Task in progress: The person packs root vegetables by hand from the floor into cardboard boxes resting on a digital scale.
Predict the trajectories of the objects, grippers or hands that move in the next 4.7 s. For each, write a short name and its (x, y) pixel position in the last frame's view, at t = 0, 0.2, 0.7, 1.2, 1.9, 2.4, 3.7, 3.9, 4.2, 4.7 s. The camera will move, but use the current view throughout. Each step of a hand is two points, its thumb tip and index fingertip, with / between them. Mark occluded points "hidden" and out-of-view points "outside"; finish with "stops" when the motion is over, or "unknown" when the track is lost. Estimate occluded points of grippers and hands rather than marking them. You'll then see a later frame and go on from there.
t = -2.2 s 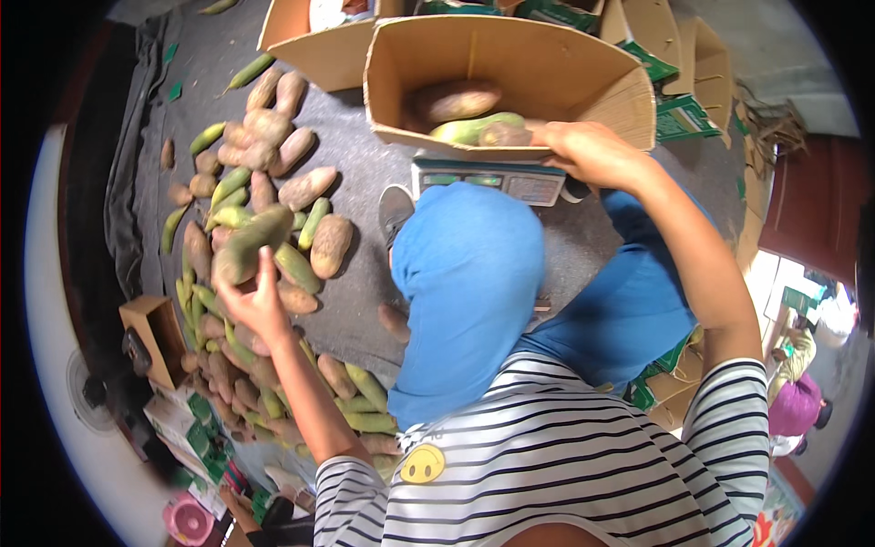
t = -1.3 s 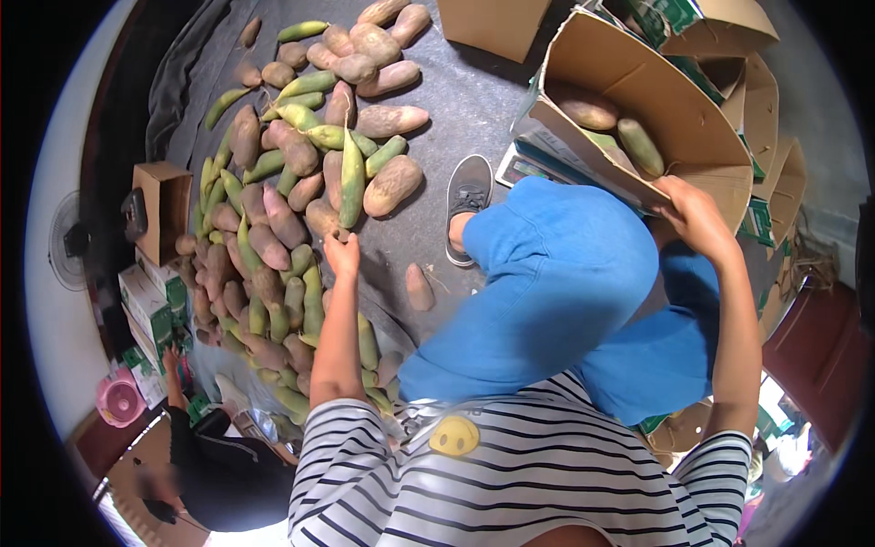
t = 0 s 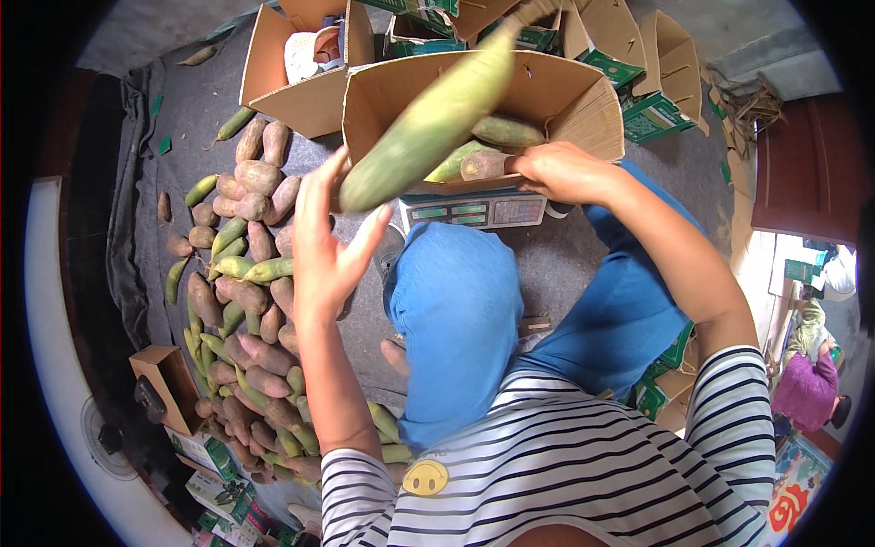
green and brown cardboard box: (481, 120) (484, 118) (466, 134) (461, 132) (490, 117) (497, 120) (444, 127) (443, 126) (466, 119) (482, 120)
long green radish: (431, 123) (478, 131) (478, 131) (478, 131) (478, 131) (478, 131) (462, 133) (460, 134) (475, 136) (475, 136)
small pink radish: (395, 356) (395, 356) (395, 356) (389, 346) (431, 145) (435, 179) stops
oblong reddish brown radish: (283, 295) (283, 295) (283, 295) (283, 295) (283, 295) (283, 295) (293, 300) (298, 299) (296, 307) (382, 155)
left hand: (372, 217)/(337, 168) (350, 244)/(327, 225) (403, 368)/(386, 369) (403, 343)/(389, 350) (396, 174)/(387, 133) (368, 294)/(374, 289) (312, 313)/(291, 315) (316, 307)/(298, 319) (299, 307)/(307, 311) (357, 220)/(324, 173)

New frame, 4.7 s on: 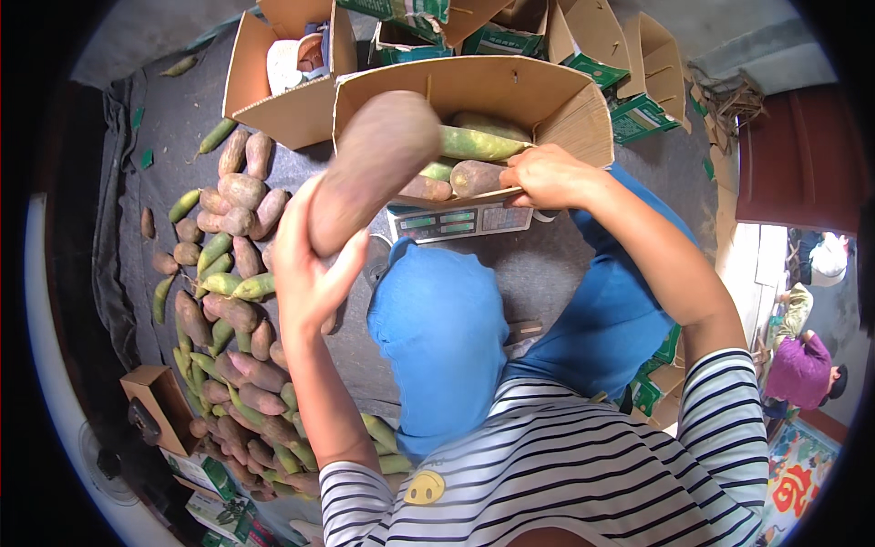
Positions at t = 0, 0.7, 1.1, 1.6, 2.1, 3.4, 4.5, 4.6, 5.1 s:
green and brown cardboard box: (473, 130) (533, 147) (533, 147) (533, 147) (533, 147) (533, 147) (465, 125) (462, 124) (493, 135)
stubby dark green radish: (488, 126) (488, 126) (488, 126) (488, 126) hidden hidden (501, 130) (497, 129) (529, 137)
long green radish: (481, 144) (481, 144) (481, 144) (481, 144) (481, 144) (481, 144) (483, 145) (478, 144) (520, 137)
oblong reddish brown radish: (372, 167) (489, 177) (489, 177) (489, 177) (489, 177) hidden (487, 173) (483, 173) hidden
plump brown radish: (477, 178) hidden hidden (477, 176) (517, 137) (563, 177) (538, 167) (533, 166) (564, 179)
left hand: (352, 237)/(317, 189) (508, 238)/(495, 158) (703, 127)/(688, 69) (536, 83)/(520, 58) (497, 77)/(476, 50) (490, 174)/(485, 135) (475, 203)/(477, 191) (474, 202)/(477, 192) (537, 192)/(537, 192)
right hand: (518, 203)/(518, 188) (509, 170)/(527, 154) (531, 150)/(532, 136) (489, 183)/(457, 175) (512, 132)/(494, 101) (542, 139)/(536, 117) (537, 94)/(539, 73) (512, 83)/(515, 62) (553, 90)/(550, 77)

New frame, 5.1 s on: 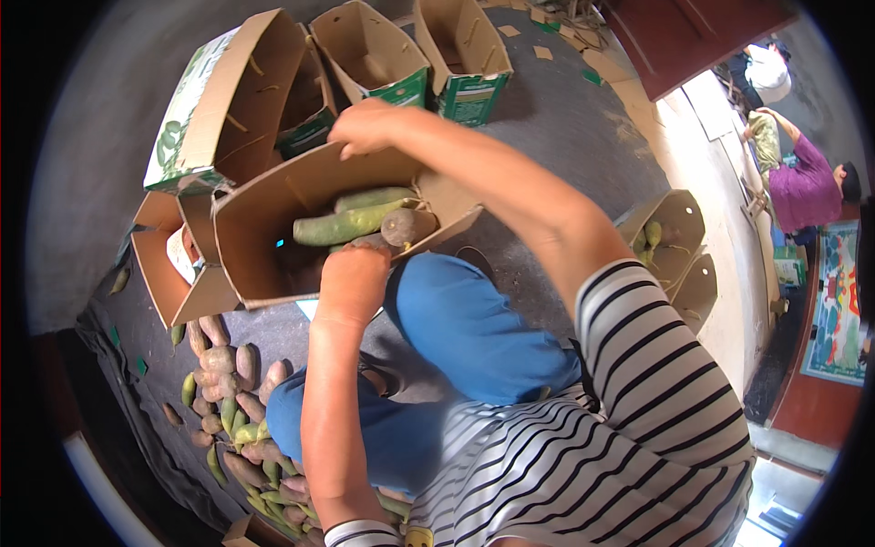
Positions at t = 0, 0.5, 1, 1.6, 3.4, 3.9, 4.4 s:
green and brown cardboard box: (342, 222) (592, 186) (621, 176) stops
green and brown cardboard box: (462, 57) (462, 57) (462, 57) (467, 64) (273, 274) (293, 250) (293, 250)
long green radish: (344, 224) (582, 183) (629, 175) (631, 173) hidden hidden hidden
left hand: (372, 270)/(374, 268) (435, 239)/(449, 214) (396, 268)/(392, 240) (386, 282)/(375, 259) (379, 283)/(371, 280) (365, 294)/(359, 284) (376, 299)/(362, 288)
right hand: (348, 161)/(342, 148) (633, 193)/(641, 198) (656, 148)/(660, 136) (478, 103)/(493, 99) (337, 229)/(321, 213) unknown

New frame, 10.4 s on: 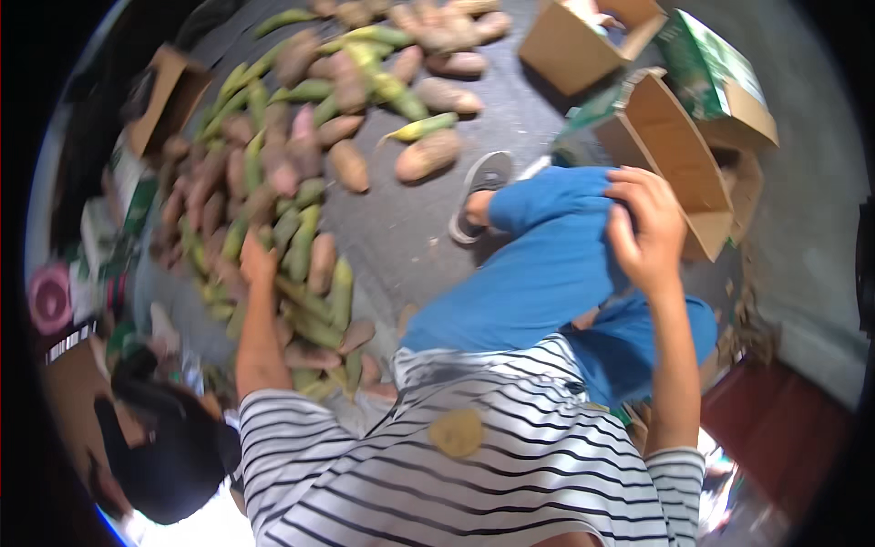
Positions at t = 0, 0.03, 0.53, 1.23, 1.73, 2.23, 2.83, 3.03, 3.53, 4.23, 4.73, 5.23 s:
green and brown cardboard box: (656, 157) (656, 157) (656, 157) (660, 165) (655, 161) (648, 160) (640, 158) (644, 152) (674, 170) (654, 159) (642, 159) (641, 160)
short green radish: (262, 241) (264, 241) (295, 234) (751, 187) hidden hidden hidden hidden hidden hidden hidden hidden
brown radish: (238, 279) (238, 279) (238, 279) (238, 279) (238, 279) (238, 279) (241, 263) (287, 254) (673, 129) hidden hidden hidden
left hand: (273, 251)/(253, 234) (275, 249)/(256, 233) (311, 243)/(292, 221) (693, 181)/(699, 149) (444, 228)/(435, 213) (301, 287)/(280, 283) (263, 274)/(230, 283) (300, 248)/(288, 259) (639, 165)/(633, 104) (435, 198)/(423, 178) (296, 187)/(270, 185) (294, 181)/(268, 196)
right hand: (620, 207)/(616, 193) (618, 207)/(614, 192) (612, 215)/(620, 194) (652, 217)/(655, 206) (658, 216)/(658, 201) (665, 215)/(663, 202) (668, 215)/(667, 203) (666, 216)/(664, 203) (661, 215)/(661, 204) (661, 217)/(661, 205) (665, 217)/(665, 206) (667, 217)/(668, 208)

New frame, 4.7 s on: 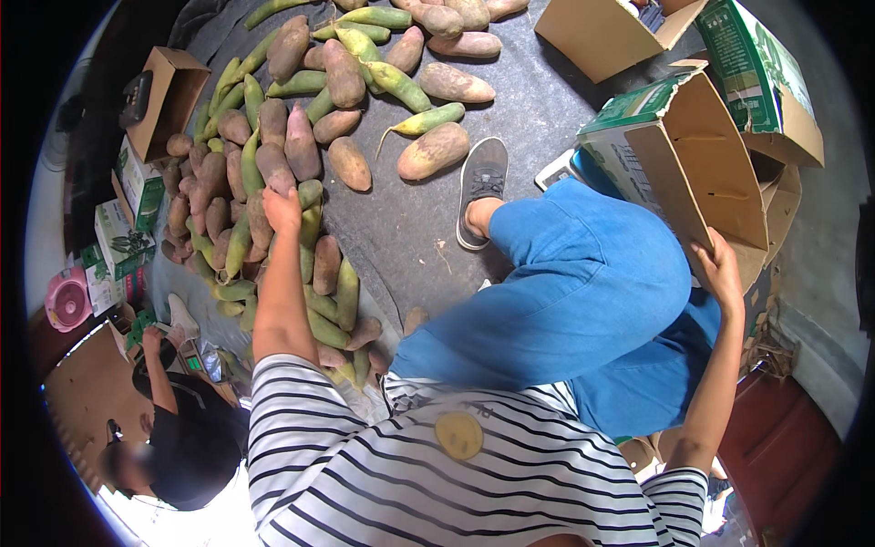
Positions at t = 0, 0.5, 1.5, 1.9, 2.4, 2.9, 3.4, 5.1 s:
green and brown cardboard box: (677, 171) (675, 170) (705, 190) (695, 176) (680, 169) (673, 172) (674, 172) (679, 165)
pinkish purple radish: (275, 170) (276, 171) (716, 156) (721, 210) (709, 216) stops
green radish with thin root: (309, 193) (309, 193) (309, 193) (309, 193) (309, 193) (299, 199) (289, 204) (416, 201)
left hand: (295, 187)/(269, 186) (296, 178)/(271, 193) (715, 185)/(697, 128) (575, 149)/(568, 121) (310, 237)/(297, 222) (313, 195)/(316, 178) (321, 197)/(322, 190) (356, 231)/(354, 216)

